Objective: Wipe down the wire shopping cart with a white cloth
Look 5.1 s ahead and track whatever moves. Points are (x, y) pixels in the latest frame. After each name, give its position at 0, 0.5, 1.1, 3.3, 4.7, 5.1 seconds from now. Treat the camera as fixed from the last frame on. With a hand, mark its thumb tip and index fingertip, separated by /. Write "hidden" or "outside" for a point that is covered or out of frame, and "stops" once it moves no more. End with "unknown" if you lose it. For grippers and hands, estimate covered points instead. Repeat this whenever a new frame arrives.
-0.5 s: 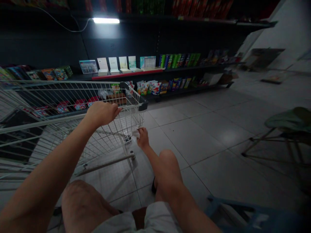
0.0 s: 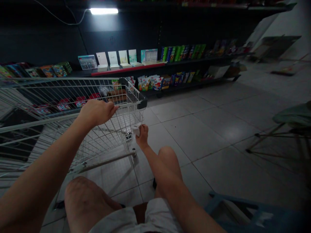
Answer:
wire shopping cart: (66, 123) (72, 121) (75, 118) (72, 105) (95, 104) (96, 102)
white cloth: (137, 129) (150, 122) (146, 113) (122, 113) (141, 105) (140, 104)
left hand: (118, 108)/(109, 111) (121, 106)/(112, 109) (125, 102)/(116, 105) (111, 130)/(98, 117) (124, 120)/(116, 126) (123, 120)/(115, 125)
right hand: (136, 133)/(136, 127) (149, 125)/(147, 124) (149, 117)/(148, 114) (111, 107)/(112, 106) (139, 115)/(139, 104) (136, 113)/(137, 105)

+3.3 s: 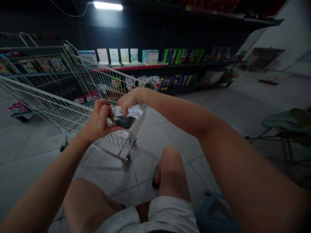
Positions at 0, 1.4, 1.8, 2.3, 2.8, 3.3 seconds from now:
wire shopping cart: (85, 100) (109, 100) (110, 99) stops
white cloth: (129, 112) (149, 104) (149, 104) (157, 102) (155, 108) (154, 107)
left hand: (123, 129)/(110, 115) (137, 118)/(127, 125) (136, 118)/(127, 123) (133, 124)/(123, 129) stops
right hand: (119, 105)/(119, 104) (147, 115)/(148, 103) (144, 112)/(145, 104) (154, 106)/(156, 99) (154, 111)/(155, 105) (153, 112)/(157, 105)

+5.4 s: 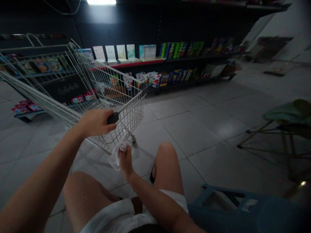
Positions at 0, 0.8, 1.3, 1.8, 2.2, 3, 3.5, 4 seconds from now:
wire shopping cart: (87, 97) (74, 102) (71, 103) (69, 105) (52, 114) (45, 114) stops
white cloth: hidden (127, 99) (139, 90) (121, 107) (115, 118) hidden hidden (119, 126)
left hand: (116, 122)/(110, 122) (104, 133)/(97, 133) (104, 130)/(98, 133) (76, 142)/(65, 146) (104, 132)/(94, 128) (95, 140)/(88, 136) (92, 143)/(87, 138) (86, 149)/(78, 145)

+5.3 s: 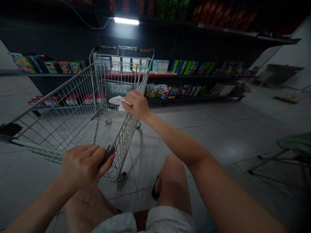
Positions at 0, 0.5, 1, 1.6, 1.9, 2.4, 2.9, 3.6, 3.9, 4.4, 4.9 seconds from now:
wire shopping cart: (100, 113) (105, 112) (112, 113) (114, 109) (116, 108) (116, 107) (112, 109) (111, 107) (111, 108) (110, 110) (112, 112)
white cloth: (119, 102) (105, 122) (107, 156) (121, 130) (127, 122) (107, 125) (124, 91) (97, 124) (108, 118) (130, 100) (97, 116)
left hand: (113, 155)/(98, 165) (95, 146)/(82, 154) (99, 130)/(90, 139) (97, 130)/(90, 138) (97, 130)/(89, 138) (98, 131)/(89, 138) (99, 134)/(90, 139) (98, 136)/(92, 141) (98, 140)/(93, 145) (87, 140)/(76, 146) (69, 142)/(59, 150)
right hand: (118, 106)/(122, 107) (105, 129)/(107, 124) (106, 160)/(104, 152) (123, 130)/(120, 130) (130, 123)/(128, 117) (110, 135)/(106, 127) (131, 98)/(125, 90) (108, 125)/(98, 120) (121, 116)/(109, 116) (135, 98)/(131, 101) (110, 117)/(98, 116)

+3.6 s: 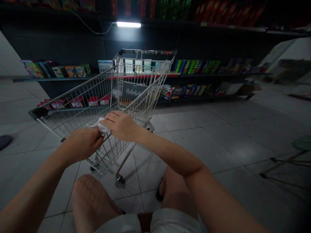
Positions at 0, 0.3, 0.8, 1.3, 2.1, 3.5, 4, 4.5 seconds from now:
wire shopping cart: (114, 109) (114, 110) (113, 112) (115, 114) (122, 115) (122, 116) (123, 112) (124, 112)
white cloth: (101, 126) (112, 119) (133, 102) (101, 117) (124, 138) hidden hidden hidden
left hand: (102, 137)/(96, 142) (102, 140)/(97, 145) (91, 140)/(82, 146) (75, 142)/(66, 150) (96, 129)/(94, 137) (102, 128)/(96, 137) stops
right hand: (111, 126)/(102, 122) (124, 117)/(112, 117) (137, 99)/(134, 102) (113, 118)/(101, 117) (131, 140)/(125, 141) unknown

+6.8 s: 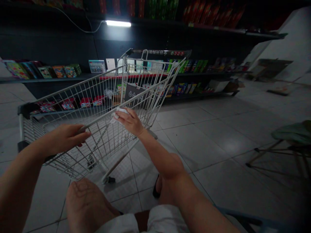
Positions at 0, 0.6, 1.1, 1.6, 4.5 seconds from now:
wire shopping cart: (112, 113) (111, 111) (104, 117) (93, 119) (102, 122)
white cloth: (118, 115) (91, 122) (93, 121) (82, 143) hidden
left hand: (90, 134)/(83, 140) (87, 140)/(80, 138) (71, 140)/(58, 134) (77, 150)/(47, 122) (76, 127)/(72, 123)
right hand: (120, 120)/(113, 119) (98, 124)/(87, 124) (87, 125)/(85, 125) (59, 135)/(68, 136) unknown

